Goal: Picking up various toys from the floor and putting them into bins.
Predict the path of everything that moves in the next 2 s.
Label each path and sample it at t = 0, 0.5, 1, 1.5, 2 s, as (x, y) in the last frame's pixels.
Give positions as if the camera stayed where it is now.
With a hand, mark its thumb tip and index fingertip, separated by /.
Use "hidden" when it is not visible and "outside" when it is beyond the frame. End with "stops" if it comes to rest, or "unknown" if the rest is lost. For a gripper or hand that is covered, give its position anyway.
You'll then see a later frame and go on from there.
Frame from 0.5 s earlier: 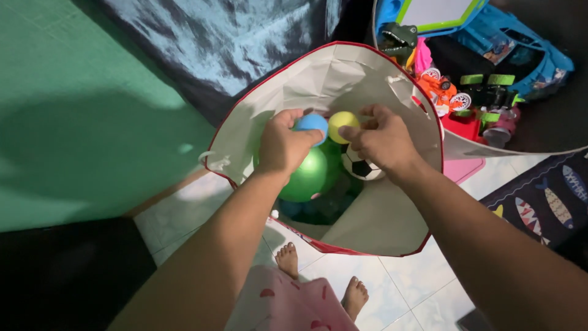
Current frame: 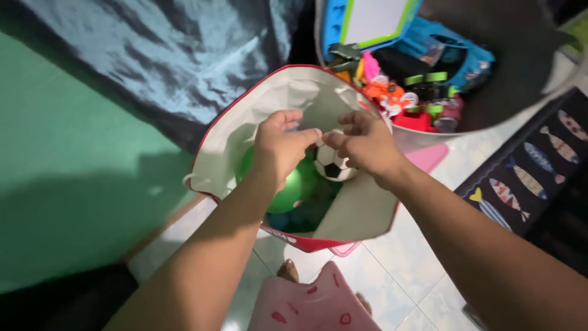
left hand: (317, 132)/(302, 114) (433, 104)/(417, 84) outside/(586, 146) outside outside
right hand: (329, 139)/(340, 122) (444, 116)/(455, 107) outside outside outside

